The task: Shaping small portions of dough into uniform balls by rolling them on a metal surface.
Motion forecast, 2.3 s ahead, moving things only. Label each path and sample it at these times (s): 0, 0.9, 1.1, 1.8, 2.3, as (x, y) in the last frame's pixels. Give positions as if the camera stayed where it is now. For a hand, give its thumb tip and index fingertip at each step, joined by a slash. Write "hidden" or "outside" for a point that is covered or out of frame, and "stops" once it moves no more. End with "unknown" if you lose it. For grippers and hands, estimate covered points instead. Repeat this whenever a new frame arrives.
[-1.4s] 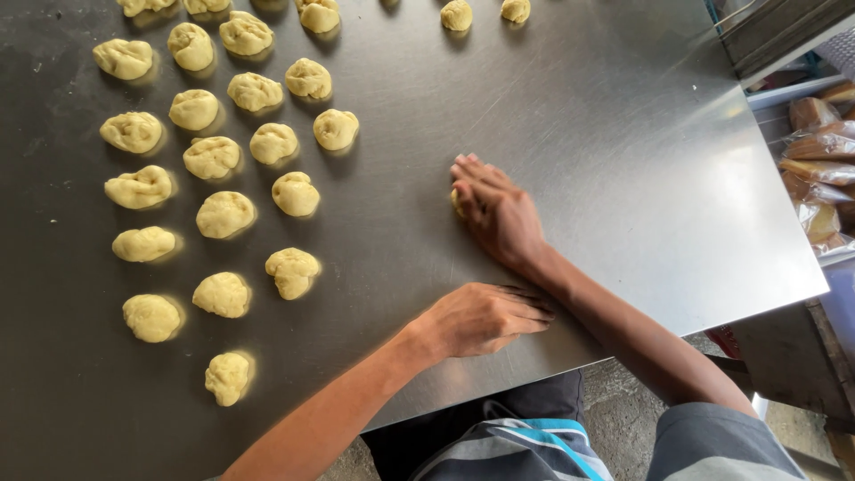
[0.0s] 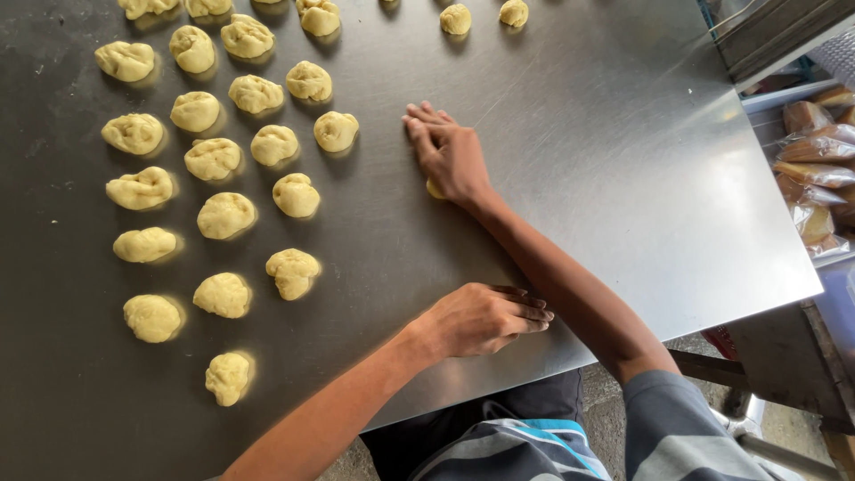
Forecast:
small yellow dough ball: (436, 187) (432, 188) (437, 190) (458, 196) (473, 202)
right hand: (411, 121)/(401, 116) (406, 124)/(401, 118) (382, 185)/(367, 171) (382, 142)/(372, 135) (474, 182)/(467, 171)

